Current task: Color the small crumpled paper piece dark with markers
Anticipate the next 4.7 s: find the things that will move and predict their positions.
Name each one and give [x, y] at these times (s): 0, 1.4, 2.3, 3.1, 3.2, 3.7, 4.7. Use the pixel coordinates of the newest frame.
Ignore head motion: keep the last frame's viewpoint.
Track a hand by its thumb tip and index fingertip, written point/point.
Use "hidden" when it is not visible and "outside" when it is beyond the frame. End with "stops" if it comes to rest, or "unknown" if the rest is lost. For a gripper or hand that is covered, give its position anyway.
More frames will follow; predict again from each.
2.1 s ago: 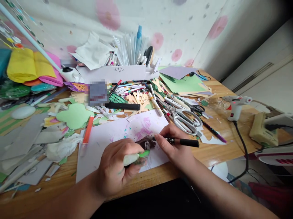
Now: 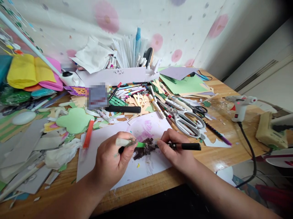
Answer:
black marker: [179, 147] [176, 146] [179, 149] [178, 152] [176, 152] [180, 144] [181, 148]
green and white marker: [131, 144] [131, 143] [130, 143] [130, 144] [130, 144] [133, 152] [124, 145]
left hand: [132, 141]/[135, 142] [132, 141]/[134, 143] [132, 141]/[134, 143] [132, 141]/[135, 143] [131, 142]/[134, 143] [135, 149]/[139, 150] [123, 144]/[128, 142]

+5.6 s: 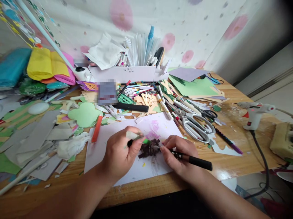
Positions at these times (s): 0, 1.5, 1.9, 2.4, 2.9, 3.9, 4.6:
right hand: [161, 148]/[168, 156] [165, 146]/[171, 154] [164, 151]/[172, 162] [164, 152]/[171, 163] [161, 154]/[170, 165] [163, 152]/[169, 162] [160, 152]/[166, 160]

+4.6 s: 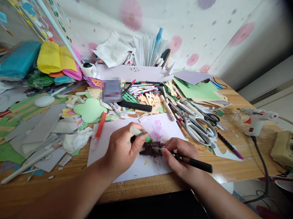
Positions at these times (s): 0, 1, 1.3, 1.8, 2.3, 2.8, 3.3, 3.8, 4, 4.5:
black marker: [184, 159] [185, 159] [184, 157] [189, 158] [186, 162] [189, 164] [189, 159] [188, 157] [193, 158] [185, 153]
right hand: [164, 151]/[170, 159] [163, 149]/[169, 157] [162, 147]/[168, 154] [166, 148]/[172, 156] [165, 153]/[172, 164] [166, 154]/[172, 165] [167, 149]/[173, 159] [168, 147]/[175, 157] [169, 147]/[175, 156] [167, 144]/[172, 153]

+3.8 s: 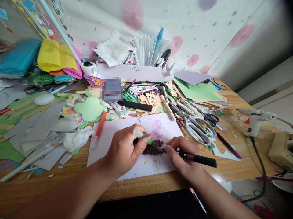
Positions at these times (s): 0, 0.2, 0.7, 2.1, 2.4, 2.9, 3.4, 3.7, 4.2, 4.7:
black marker: [188, 156] [192, 157] [185, 152] [190, 154] [191, 155] [188, 152] [194, 157] [191, 157] [194, 159] [195, 153]
green and white marker: [142, 137] [137, 132] [142, 135] [143, 140] [143, 140] [143, 140] [143, 140] [143, 139] [143, 140] [137, 135]
left hand: [146, 135]/[147, 139] [139, 130]/[141, 134] [146, 133]/[147, 138] [145, 136]/[147, 143] [145, 136]/[147, 142] [145, 136]/[147, 142] [145, 136]/[147, 142] [146, 136]/[147, 141] [145, 136]/[147, 141] [138, 132]/[140, 137]
right hand: [168, 147]/[175, 156] [169, 146]/[175, 155] [167, 144]/[172, 152] [170, 145]/[177, 155] [170, 144]/[176, 154] [169, 141]/[174, 151] [172, 148]/[179, 159] [170, 150]/[177, 160] [172, 151]/[180, 161] [172, 146]/[178, 154]

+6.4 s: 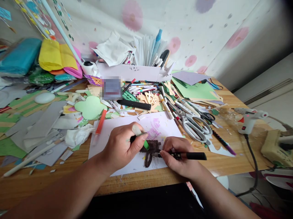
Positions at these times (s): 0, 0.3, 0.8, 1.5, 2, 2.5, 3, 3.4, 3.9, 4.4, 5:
black marker: [180, 156] [179, 158] [190, 150] [190, 146] [194, 161] [186, 147] [184, 128] [179, 133] [180, 134] [186, 133] [186, 137]
green and white marker: [141, 137] [141, 137] [134, 131] [139, 134] [140, 132] [135, 123] [131, 122] [139, 129] [140, 130] [133, 125] [145, 137]
small crumpled paper piece: [151, 150] [151, 150] [148, 148] [154, 149] [156, 149] [152, 143] [153, 137] [152, 137] [152, 138] [156, 141] [158, 144]
left hand: [143, 132]/[143, 140] [143, 132]/[143, 140] [135, 126]/[137, 132] [140, 130]/[140, 135] [139, 129]/[139, 134] [136, 118]/[137, 123] [128, 117]/[131, 121] [141, 127]/[142, 131] [143, 129]/[144, 131] [132, 124]/[136, 125] [147, 136]/[148, 138]
right hand: [162, 152]/[171, 159] [159, 157]/[168, 164] [168, 147]/[176, 153] [172, 138]/[176, 146] [174, 156]/[182, 162] [163, 143]/[169, 146] [167, 125]/[173, 132] [161, 130]/[167, 135] [163, 131]/[169, 138] [168, 130]/[174, 137] [168, 134]/[173, 141]

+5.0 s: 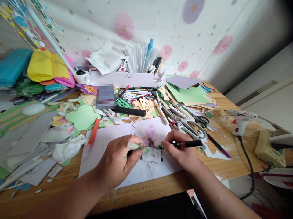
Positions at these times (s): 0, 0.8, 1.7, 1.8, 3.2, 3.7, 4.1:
black marker: [180, 145] [184, 155] [184, 151] [181, 147] [184, 150] [189, 151] [189, 150]
green and white marker: [138, 148] [141, 155] [140, 154] [139, 154] [142, 153] stops
left hand: [140, 147]/[142, 149] [146, 155]/[146, 158] [145, 154]/[146, 155] stops
right hand: [163, 142]/[168, 149] [165, 149]/[172, 158] [164, 146]/[172, 156] [165, 142]/[173, 151] [169, 144]/[176, 154] [172, 143]/[180, 154] [170, 142]/[177, 153]

